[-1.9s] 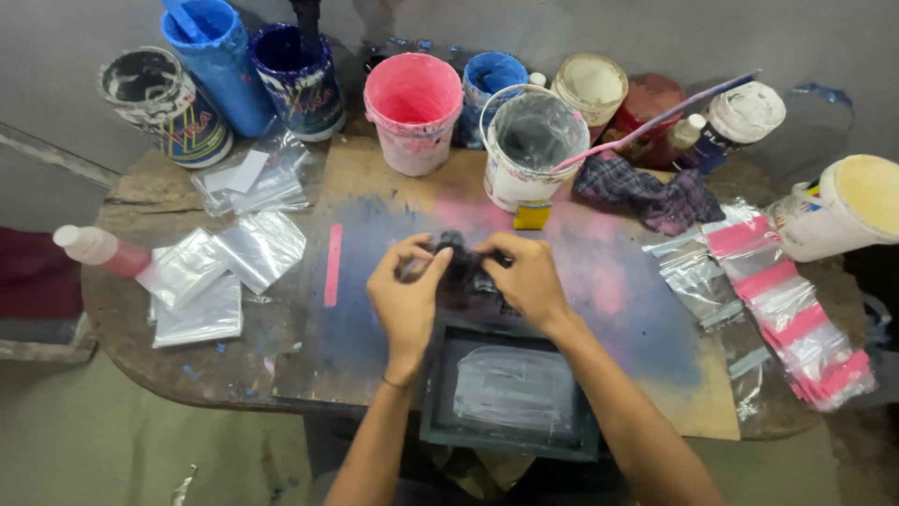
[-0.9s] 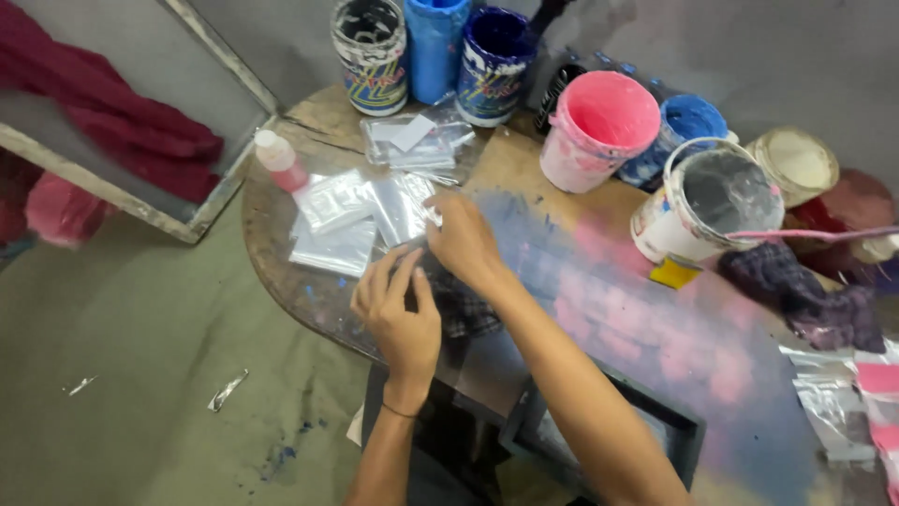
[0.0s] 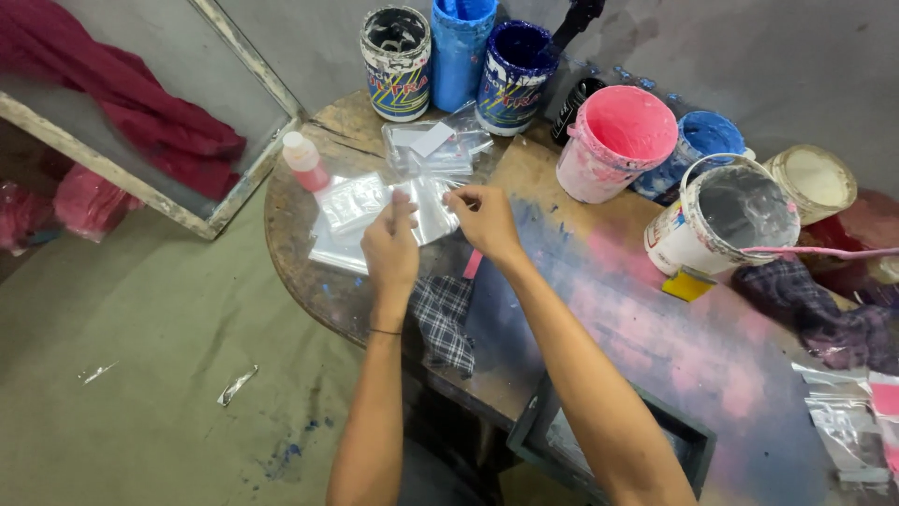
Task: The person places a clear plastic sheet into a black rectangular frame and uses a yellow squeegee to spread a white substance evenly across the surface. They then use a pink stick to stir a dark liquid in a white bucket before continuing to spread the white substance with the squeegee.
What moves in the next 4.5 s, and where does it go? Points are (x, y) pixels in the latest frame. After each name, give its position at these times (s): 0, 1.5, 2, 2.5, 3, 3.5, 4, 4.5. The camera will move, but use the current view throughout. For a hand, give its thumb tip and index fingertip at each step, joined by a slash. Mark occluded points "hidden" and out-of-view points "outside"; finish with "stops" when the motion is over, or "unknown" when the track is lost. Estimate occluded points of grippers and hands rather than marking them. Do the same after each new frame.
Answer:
clear plastic bag strip: (428, 208) (447, 228) (498, 240) (658, 336) (689, 366) (705, 374) (711, 372) (749, 378)
left hand: (398, 193)/(413, 205) (411, 236)/(440, 247) (400, 233)/(417, 235) (568, 298)/(564, 280) (581, 313)/(569, 283) (577, 321)/(603, 300) (569, 329)/(586, 308) (570, 325)/(584, 306)
right hand: (449, 196)/(443, 198) (452, 229)/(454, 208) (564, 264)/(577, 245) (738, 381)/(748, 360) (756, 398)/(771, 382) (760, 414)/(775, 392) (739, 418)/(743, 387) (659, 418)/(666, 389)

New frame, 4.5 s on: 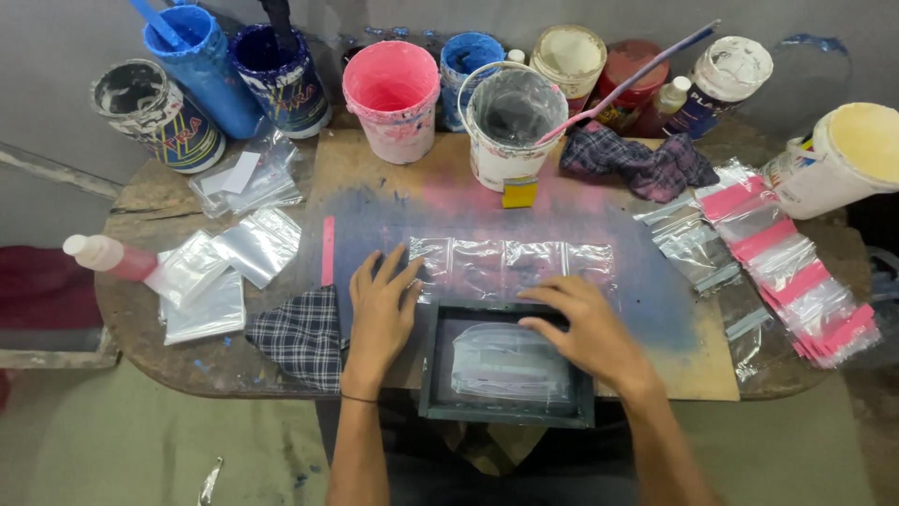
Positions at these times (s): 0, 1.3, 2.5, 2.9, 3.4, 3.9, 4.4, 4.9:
black rectangular screen frame: (507, 363) (433, 264) stops
yellow squeegee: (520, 194) (520, 194) (520, 194) (520, 194) (520, 194) (520, 194) (520, 194) (500, 201)
left hand: (418, 285)/(424, 261) (379, 268)/(371, 240) stops
right hand: (523, 324)/(519, 297) (471, 277)/(485, 270) (468, 274)/(484, 251) (468, 273)/(483, 253) (470, 273)/(485, 252) (468, 277)/(486, 252) (525, 215)/(544, 192) (501, 211)/(506, 195)

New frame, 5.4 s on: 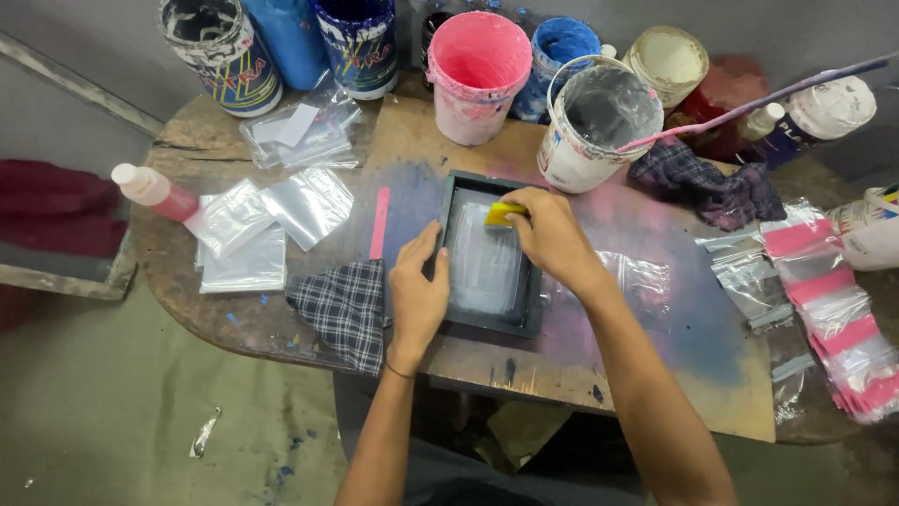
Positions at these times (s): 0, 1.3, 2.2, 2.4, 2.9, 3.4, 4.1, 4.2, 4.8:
yellow squeegee: (503, 214) (488, 238) (487, 266) (493, 213) (486, 252) (480, 300) (489, 223) (485, 229) (485, 284)
right hand: (506, 212)/(499, 201) (496, 253)/(482, 245) (494, 275)/(486, 266) (496, 217)/(488, 210) (499, 265)/(482, 259) (490, 309)/(476, 302) (494, 227)/(486, 222) (495, 240)/(485, 232) (498, 305)/(477, 294)

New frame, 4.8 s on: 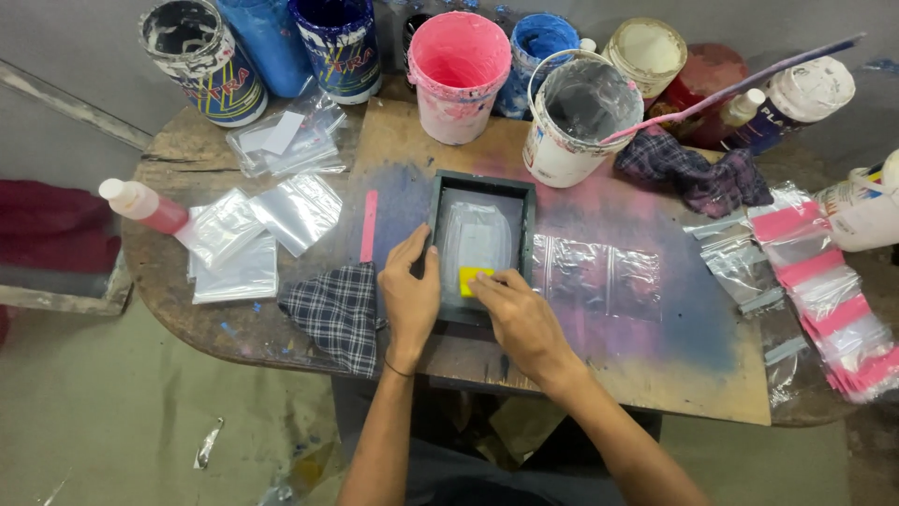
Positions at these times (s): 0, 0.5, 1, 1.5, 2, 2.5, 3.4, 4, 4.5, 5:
yellow squeegee: (475, 281) (477, 244) (472, 220) (469, 287) (487, 228) (476, 234) (472, 274) (475, 215) (471, 285) (480, 237)
right hand: (489, 301)/(468, 292) (485, 252)/(475, 242) (487, 227)/(469, 224) (484, 303)/(462, 291) (490, 235)/(483, 224) (485, 246)/(473, 238) (474, 286)/(464, 276) (491, 224)/(475, 220) (484, 299)/(466, 293) (489, 242)/(482, 233)

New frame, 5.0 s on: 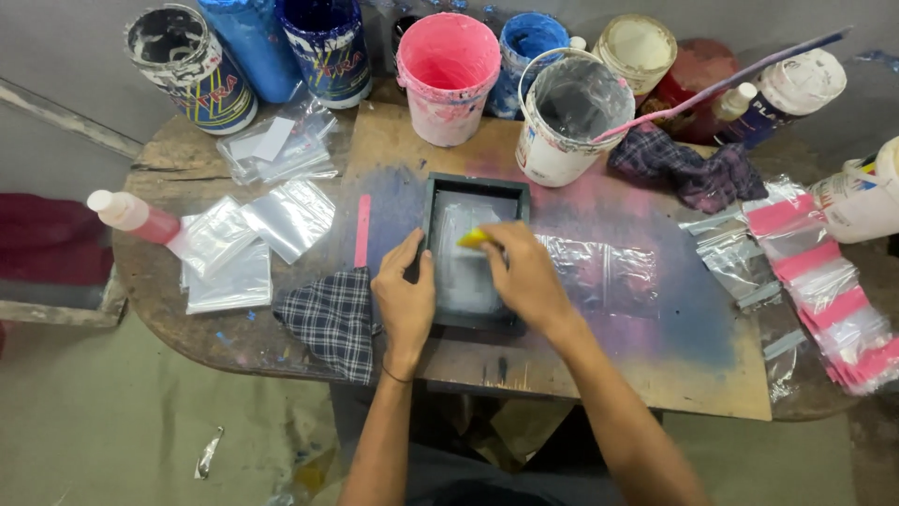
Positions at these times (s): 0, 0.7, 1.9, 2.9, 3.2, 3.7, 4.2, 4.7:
yellow squeegee: (473, 239) (462, 239) (460, 226) (465, 241) (459, 241) (455, 302) (461, 214) (455, 303)
right hand: (482, 244)/(475, 235) (474, 251)/(459, 244) (480, 236)/(461, 230) (474, 246)/(463, 240) (473, 253)/(459, 245) (469, 307)/(453, 303) (478, 221)/(465, 218) (472, 317)/(453, 308)

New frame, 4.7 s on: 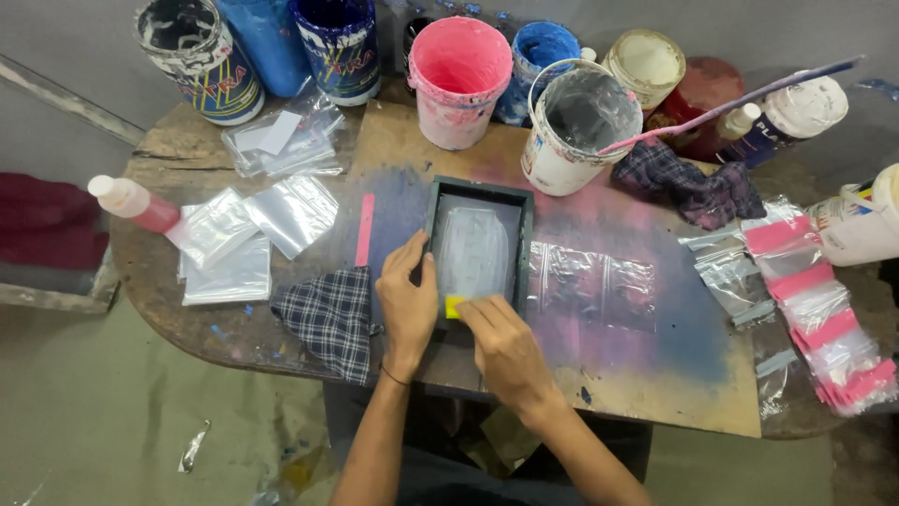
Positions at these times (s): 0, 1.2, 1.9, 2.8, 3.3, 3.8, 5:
black rectangular screen frame: (476, 257) (478, 260) (481, 260) (480, 259) (480, 259) (479, 258) (508, 267)
yellow squeegee: (457, 306) (508, 194) stops
left hand: (428, 255)/(426, 231) (432, 248)/(421, 228) (439, 243)/(425, 233) (437, 241)/(425, 228) (437, 240)/(425, 228) (437, 240)/(423, 228) (463, 248)/(449, 234)
right hand: (473, 322)/(455, 312) (547, 236)/(538, 222) (535, 274)/(534, 252) (534, 275)/(534, 252) (535, 274)/(534, 251) (533, 275)/(533, 252) (552, 271)/(574, 243)

